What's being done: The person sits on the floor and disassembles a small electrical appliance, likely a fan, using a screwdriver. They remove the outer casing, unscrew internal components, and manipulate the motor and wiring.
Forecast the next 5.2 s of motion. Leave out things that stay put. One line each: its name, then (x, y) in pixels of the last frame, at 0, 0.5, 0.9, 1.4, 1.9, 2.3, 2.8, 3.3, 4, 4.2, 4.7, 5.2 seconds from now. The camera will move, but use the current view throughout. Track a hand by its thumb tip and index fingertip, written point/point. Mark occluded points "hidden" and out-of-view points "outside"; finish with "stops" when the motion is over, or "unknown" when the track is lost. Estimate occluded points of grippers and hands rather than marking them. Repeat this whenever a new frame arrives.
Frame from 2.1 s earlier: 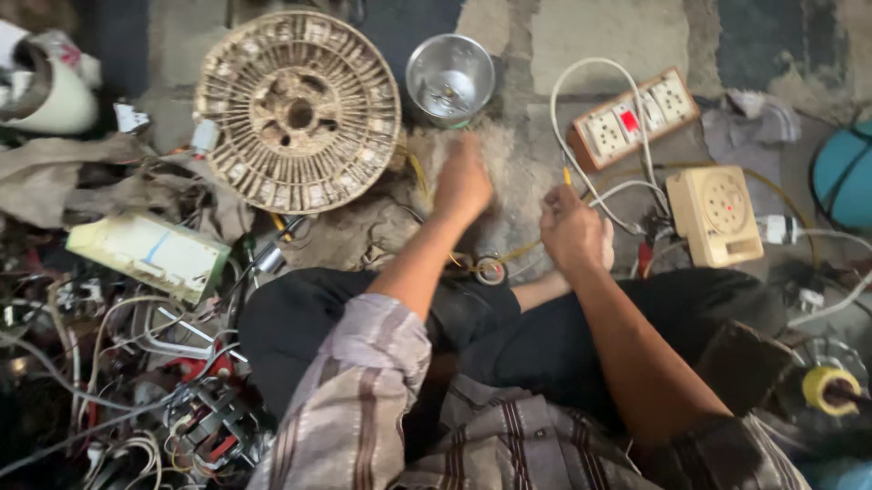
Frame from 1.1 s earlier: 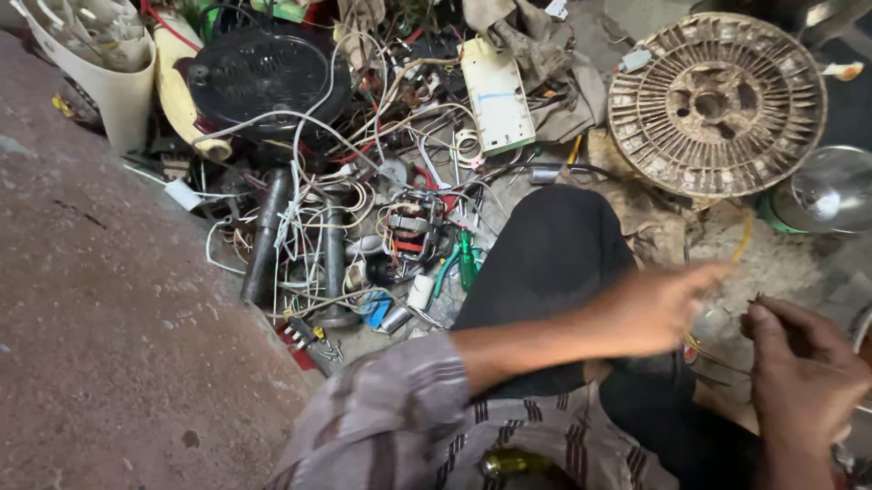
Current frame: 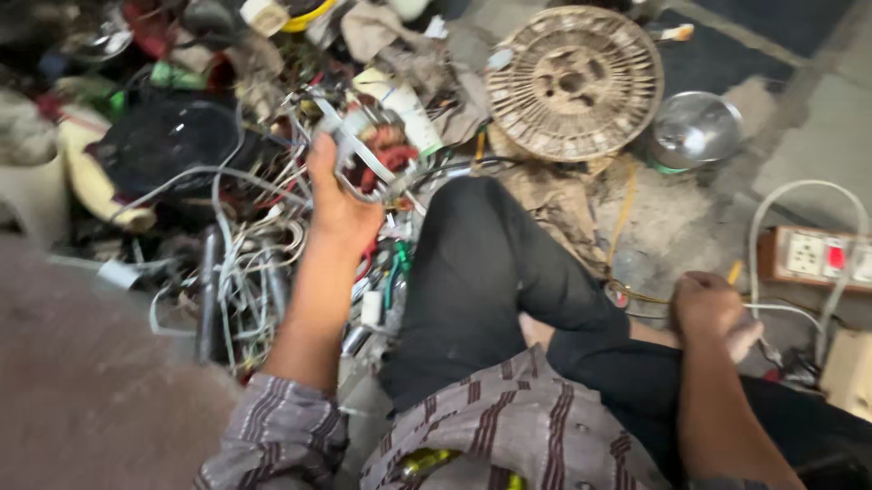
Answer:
electric motor with copper windings: (368, 147) (559, 60) (587, 51) (610, 68) (639, 100) (641, 98) (640, 101) (644, 100) (649, 90) (649, 90) (648, 97) (647, 99)
round black mounting plate: hidden hidden hidden (765, 159) (654, 124) (658, 120) (656, 123) (662, 118) (670, 111) (672, 112) (672, 124) (670, 126)
left hand: (318, 139)/(364, 118) (499, 47)/(571, 34) (523, 49)/(607, 41) (544, 57)/(631, 56) (588, 81)/(662, 86) (592, 79)/(670, 83) (590, 81)/(678, 90) (596, 80)/(677, 85) (595, 76)/(668, 89) (598, 75)/(668, 88) (602, 83)/(665, 95) (601, 89)/(658, 97)
right hand: (688, 279)/(688, 276) (652, 231)/(654, 230) (591, 194)/(601, 185) (765, 188)/(759, 201) (683, 141)/(690, 142) (681, 138)/(690, 146) (712, 102)/(730, 83) (685, 103)/(691, 80) (704, 91)/(719, 79) (708, 94)/(730, 84) (711, 94)/(726, 114) (698, 102)/(724, 115)

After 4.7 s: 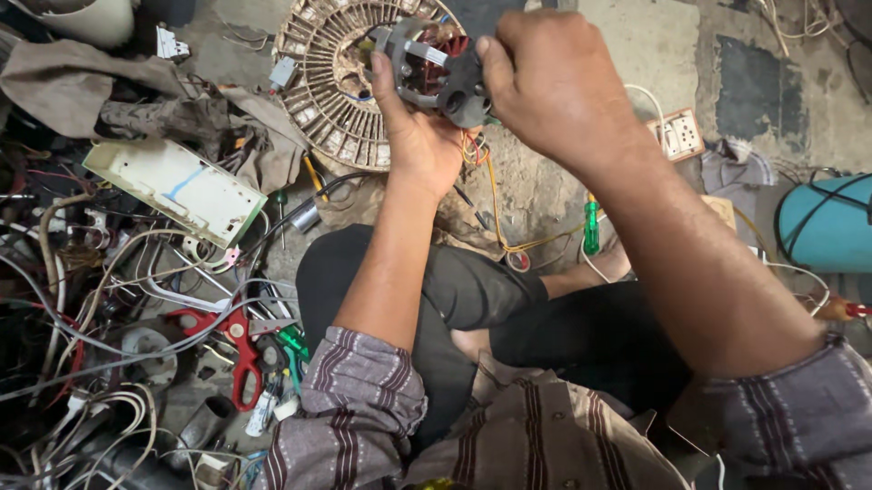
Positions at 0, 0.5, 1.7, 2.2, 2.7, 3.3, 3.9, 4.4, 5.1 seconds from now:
electric motor with copper windings: (428, 65) (427, 65) (422, 71) (440, 84) (461, 105) (447, 95) (452, 91) (456, 89) (451, 95)
round black mounting plate: (465, 87) (464, 89) (459, 83) (493, 104) (496, 125) (470, 112) (477, 104) (485, 102) (475, 110)
small screw with washer: hidden hidden hidden hidden (506, 100) (474, 86) (482, 74) (489, 70) (482, 81)
left hand: (372, 65)/(441, 49) (374, 69)/(434, 51) (463, 103)/(449, 53) (408, 83)/(439, 44) (408, 100)/(472, 72) (377, 79)/(474, 60) (388, 80)/(463, 57) (390, 80)/(466, 61) (395, 84)/(462, 67)
right hand: (488, 48)/(511, 62) (480, 61)/(509, 65) (480, 62)/(496, 42) (537, 71)/(549, 67) (619, 125)/(614, 126) (553, 208)/(559, 205) (516, 133)/(515, 113) (516, 126)/(524, 109) (505, 141)/(516, 127)

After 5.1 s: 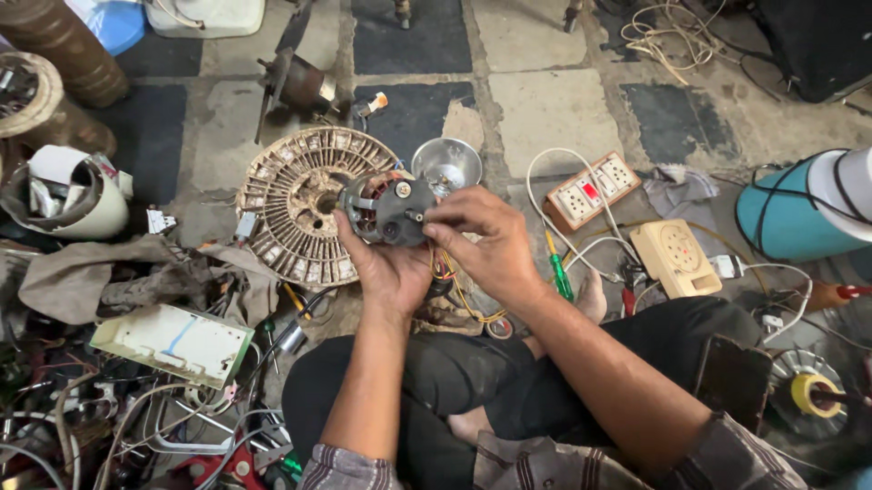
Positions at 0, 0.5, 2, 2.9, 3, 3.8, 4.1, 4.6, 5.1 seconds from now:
electric motor with copper windings: (381, 207) (390, 212) (444, 187) (363, 167) (262, 250) (196, 289) (211, 276) (225, 290) (246, 318)
round black mounting plate: (405, 212) (413, 216) (496, 183) (407, 167) (306, 258) (225, 311) (242, 300) (261, 311) (290, 310)
small screw with washer: (403, 189) (410, 192) hidden (404, 123) (290, 225) (200, 290) (223, 279) (247, 289) (279, 286)
small screw with washer: (426, 222) (433, 226) (530, 190) (448, 178) (350, 260) (270, 302) (285, 293) (300, 303) (322, 305)
dirty brown rag: (447, 310) (447, 310) (447, 310) (447, 310) (386, 300) (325, 369) stops
left hand: (333, 212)/(386, 183) (338, 216)/(391, 187) (391, 192)/(469, 169) (275, 195)/(386, 144) (164, 310)/(280, 213) (102, 349)/(222, 250) (124, 329)/(232, 245) (137, 337)/(214, 248) (157, 367)/(224, 282)
right hand: (430, 232)/(434, 219) (434, 231)/(438, 219) (533, 202)/(551, 192) (456, 233)/(450, 216) (405, 316)/(395, 287) (418, 296)/(415, 286) (419, 296)/(417, 289) (397, 282)/(418, 279) (400, 290)/(400, 281)

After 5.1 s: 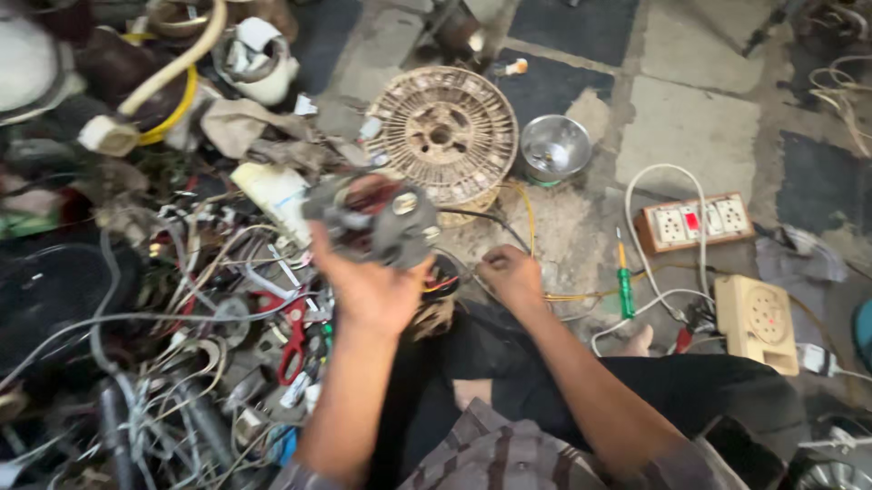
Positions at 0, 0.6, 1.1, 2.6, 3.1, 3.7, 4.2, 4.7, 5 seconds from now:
electric motor with copper windings: (371, 218) (523, 232) (521, 234) (525, 236) (525, 235) (529, 239) stops
round black mounting plate: (405, 227) (561, 240) (565, 240) (570, 243) (571, 240) (572, 243) (572, 240) (570, 241) (571, 251)
small screw with washer: (405, 204) (561, 215) (576, 216) (582, 219) (581, 218) (582, 222) (578, 220) (575, 223) (586, 227)
small screw with washer: (431, 235) (585, 254) hidden hidden hidden hidden hidden hidden hidden
small screw with washer: hidden (550, 289) (561, 282) (564, 271) stops
left hand: (300, 223)/(366, 183) (454, 233)/(542, 199) (464, 240)/(530, 201) (472, 240)/(538, 212) (474, 241)/(538, 212) (474, 243)/(540, 216) (473, 241)/(538, 217) (473, 242)/(533, 216) (477, 246)/(536, 223)
right hand: (485, 266)/(488, 259) (553, 303)/(559, 282) (564, 294)/(576, 277) (566, 280)/(577, 278) (568, 282)/(582, 266) (566, 281)/(580, 274) (555, 278)/(570, 275) (556, 281)/(568, 275) (619, 257)/(631, 252)

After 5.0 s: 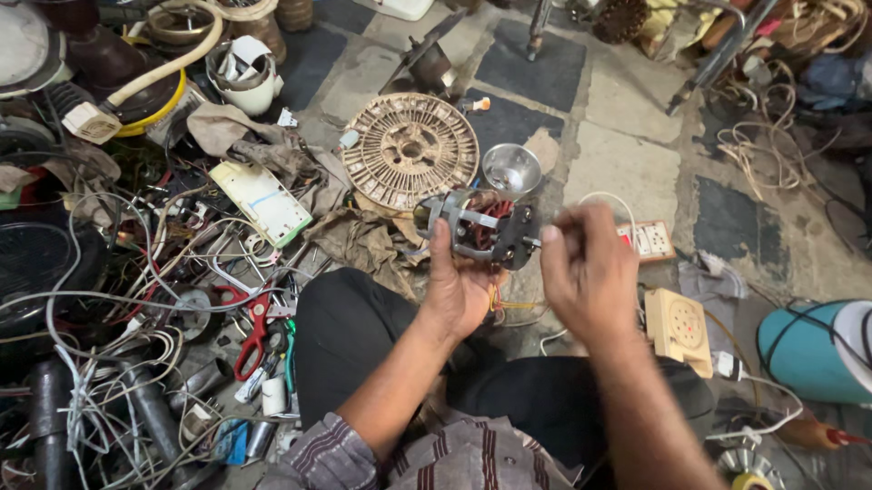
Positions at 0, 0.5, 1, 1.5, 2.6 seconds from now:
electric motor with copper windings: (480, 227) (476, 229) (472, 227) (475, 228) (396, 236)
round black mounting plate: (515, 235) (515, 238) (513, 238) (517, 242) (424, 245)
black smartphone: (668, 441) (668, 441) (668, 441) (668, 441) (633, 443)
left hand: (433, 225)/(486, 213) (430, 223)/(483, 206) (431, 222)/(482, 206) (449, 233)/(479, 204) (366, 228)/(400, 220)
right hand: (550, 232)/(560, 229) (559, 222)/(557, 229) (528, 247)/(531, 252) (546, 262)/(539, 287) (599, 451)/(709, 420)

